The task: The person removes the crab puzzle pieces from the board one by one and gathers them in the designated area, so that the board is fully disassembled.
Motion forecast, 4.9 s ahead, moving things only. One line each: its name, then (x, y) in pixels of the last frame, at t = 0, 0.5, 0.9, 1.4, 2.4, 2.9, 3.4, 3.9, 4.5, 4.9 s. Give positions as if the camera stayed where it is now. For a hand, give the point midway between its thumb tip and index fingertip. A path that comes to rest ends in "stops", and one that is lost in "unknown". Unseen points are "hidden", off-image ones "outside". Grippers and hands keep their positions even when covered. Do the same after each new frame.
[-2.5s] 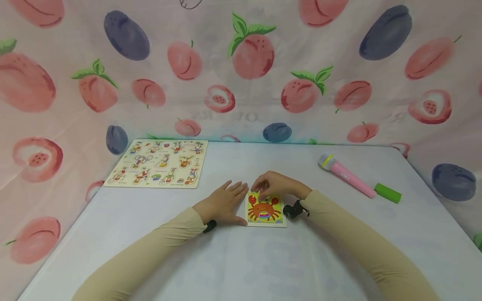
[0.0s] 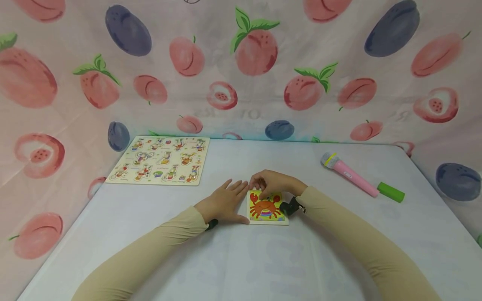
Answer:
crab claw puzzle piece: (254, 196) (254, 196) (254, 196) (254, 195) (254, 195) (254, 194) (257, 181) (251, 154) (247, 155) (244, 160)
right hand: (256, 195) (255, 195) (255, 194) (255, 193) (256, 191) (258, 190) (261, 177) (255, 153) (251, 153) (248, 157)

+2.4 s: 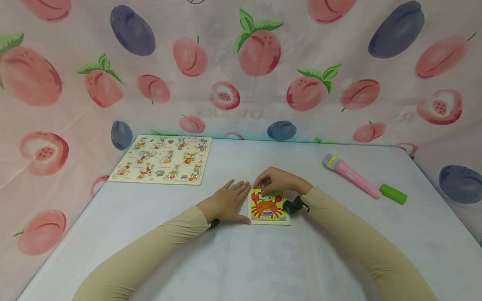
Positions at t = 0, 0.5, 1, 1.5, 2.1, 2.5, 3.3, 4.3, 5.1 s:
crab claw puzzle piece: (256, 195) (256, 195) (258, 181) (253, 154) (249, 155) (246, 160) stops
right hand: (258, 191) (259, 191) (262, 177) (257, 153) (253, 153) (250, 157) (247, 162) (255, 161) (265, 195)

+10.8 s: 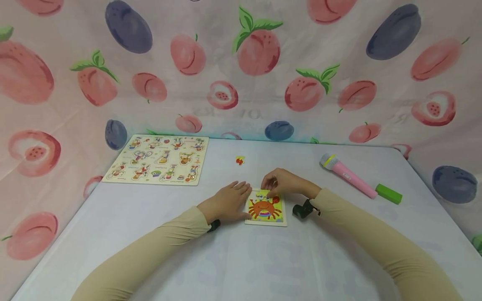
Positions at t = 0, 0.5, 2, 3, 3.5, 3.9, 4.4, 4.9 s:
crab eyes puzzle piece: (262, 195) (264, 194) (260, 169) (254, 159) stops
right hand: (265, 194) (266, 195) (265, 169) (259, 159) (258, 160) (259, 160) (258, 160) (266, 175)

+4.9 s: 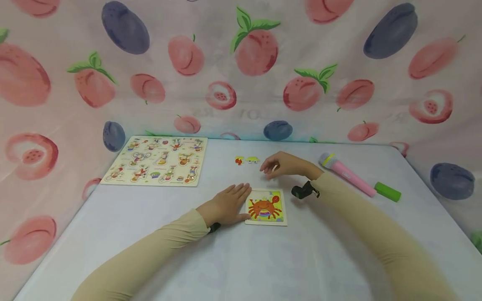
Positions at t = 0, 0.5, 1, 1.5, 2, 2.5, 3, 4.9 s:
right hand: (265, 175) (273, 195) stops

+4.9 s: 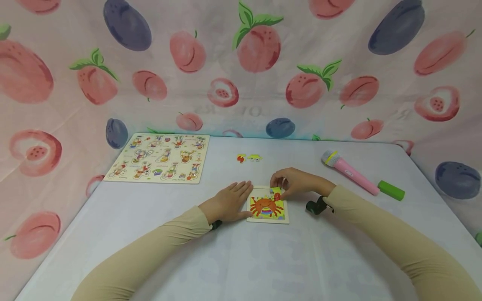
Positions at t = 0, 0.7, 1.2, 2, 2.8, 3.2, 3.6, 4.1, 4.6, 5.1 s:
crab claw puzzle piece: (276, 194) (276, 194) (276, 193) (275, 186) (272, 158) stops
right hand: (276, 194) (276, 193) (277, 192) (277, 186) (274, 159) (273, 158) (272, 158) (270, 159) (272, 158) (273, 171)

